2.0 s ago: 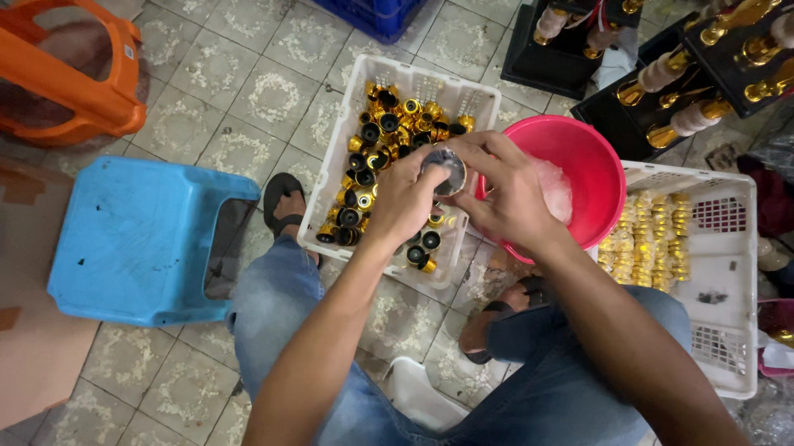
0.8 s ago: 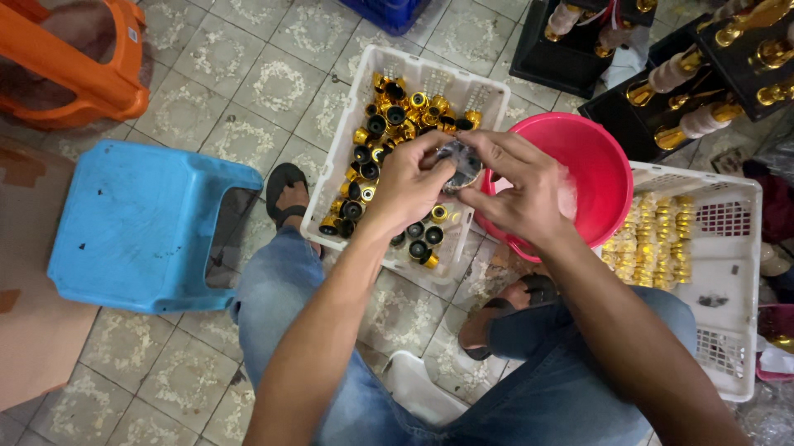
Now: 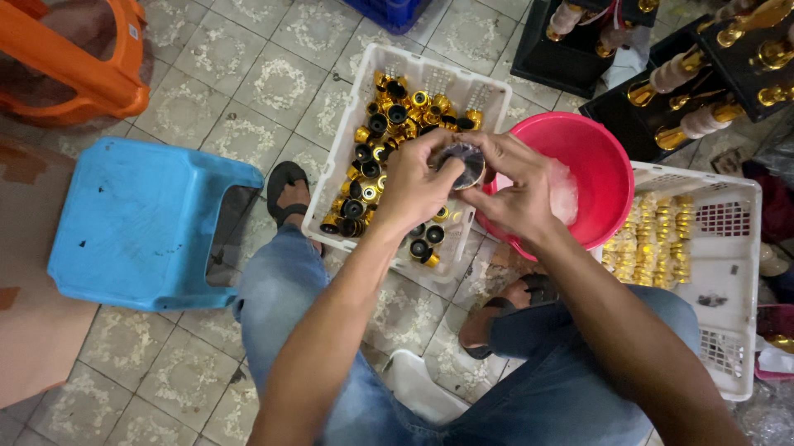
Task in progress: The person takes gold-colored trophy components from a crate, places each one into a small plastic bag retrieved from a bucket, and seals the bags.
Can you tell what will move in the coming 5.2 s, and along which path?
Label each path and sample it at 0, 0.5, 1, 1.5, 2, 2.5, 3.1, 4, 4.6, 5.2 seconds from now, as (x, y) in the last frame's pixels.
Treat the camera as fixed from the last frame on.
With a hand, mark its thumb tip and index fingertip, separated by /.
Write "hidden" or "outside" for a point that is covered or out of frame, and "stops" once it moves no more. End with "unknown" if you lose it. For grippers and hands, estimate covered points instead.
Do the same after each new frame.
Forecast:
gold trophy component in plastic wrap: (462, 165) (460, 163) (536, 147) (722, 266) (692, 290) (698, 285) (680, 239) stops
small clear plastic bag: hidden hidden hidden hidden hidden hidden hidden (512, 143) (474, 140) (463, 166)
left hand: (461, 166)/(467, 158) (457, 167)/(468, 151) (485, 175)/(477, 134) (401, 130)/(363, 140) unknown
right hand: (447, 185)/(460, 141) (445, 181)/(454, 144) (493, 181)/(514, 127) (691, 266)/(668, 268) (679, 292)/(680, 294) (679, 291)/(683, 304) (539, 202)/(524, 190) (564, 126)/(560, 140) (515, 151)/(510, 146) (475, 184)/(489, 178)

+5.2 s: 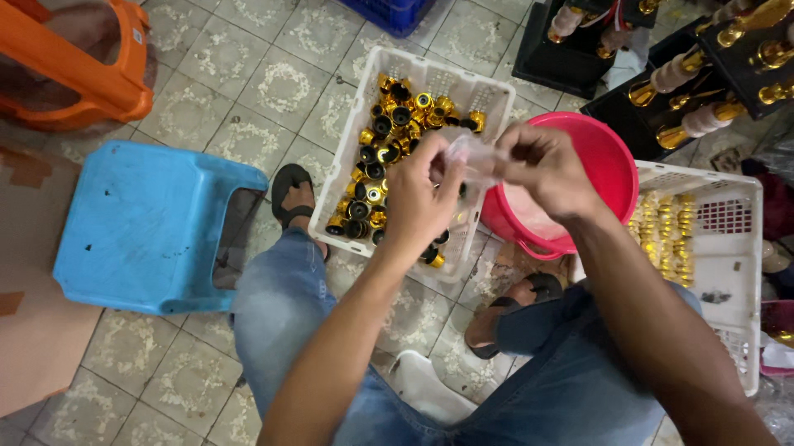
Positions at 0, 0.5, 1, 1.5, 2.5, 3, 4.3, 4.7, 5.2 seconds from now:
small clear plastic bag: (473, 157) (408, 146) (326, 181) (330, 144) (415, 74) (440, 78) (488, 111) (496, 108) (458, 97)
gold trophy component with black interior: hidden hidden hidden (444, 159) (515, 72) (463, 90) (462, 101) (474, 108) (452, 95)
left hand: (459, 167)/(457, 171) (382, 156)/(370, 153) (328, 203)/(315, 176) (310, 144)/(314, 140) (400, 79)/(403, 74) (439, 77)/(453, 70) (482, 112)/(483, 88) (476, 131)/(488, 80) (454, 125)/(453, 70)
right hand: (484, 175)/(498, 169) (436, 146)/(437, 157) (416, 179)/(429, 183) (436, 163)/(434, 167) (540, 94)/(527, 96) (480, 105)/(472, 91) (473, 139)/(471, 137) (498, 112)/(513, 92) (485, 148)/(459, 124)

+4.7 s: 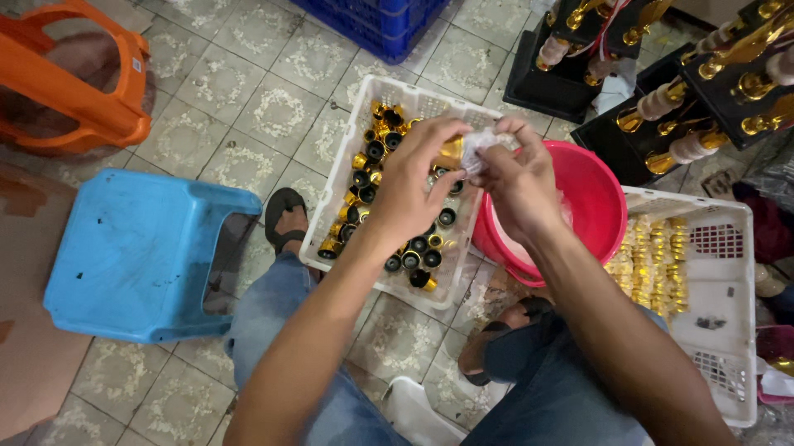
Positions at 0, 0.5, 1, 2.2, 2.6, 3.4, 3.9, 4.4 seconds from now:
small clear plastic bag: (479, 151) (441, 140) (432, 164) (441, 169) (434, 174) (560, 163) (702, 330) (690, 315)
gold trophy component with black interior: (457, 151) (435, 139) (432, 164) (441, 169) (434, 174) (560, 163) (702, 330) (690, 315)
left hand: (459, 174)/(468, 127) (437, 168)/(435, 115) (430, 165)/(436, 156) (432, 181)/(443, 164) (436, 178)/(448, 167) (457, 179)/(451, 151) (383, 158)/(400, 179) (372, 163)/(371, 188)
right hand: (481, 154)/(496, 134) (468, 190)/(442, 166) (432, 193)/(437, 144) (426, 194)/(437, 152) (423, 200)/(435, 161) (506, 189)/(515, 175) (697, 330)/(680, 335) (688, 317)/(681, 314)

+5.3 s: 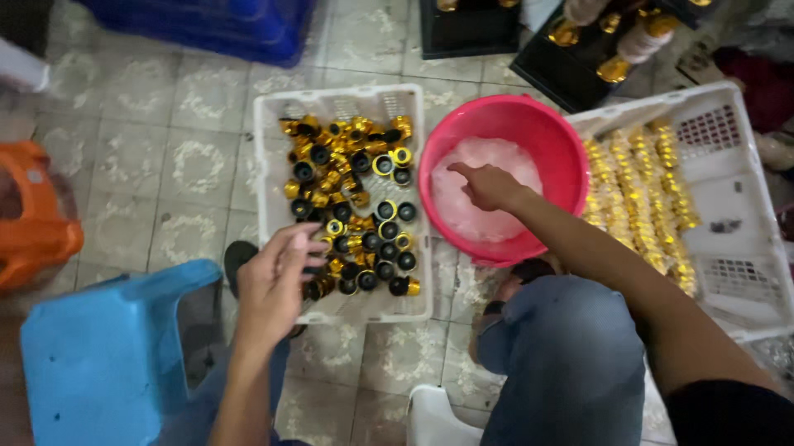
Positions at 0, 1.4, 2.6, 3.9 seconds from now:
small clear plastic bag: hidden (464, 163) (177, 239) (220, 204)
left hand: (298, 247)/(318, 235) (317, 226)/(314, 212) (150, 258)/(142, 263) (219, 241)/(228, 241)
right hand: (461, 194)/(448, 175) (457, 151)/(455, 153) (335, 192)/(345, 190) (316, 154)/(328, 139)

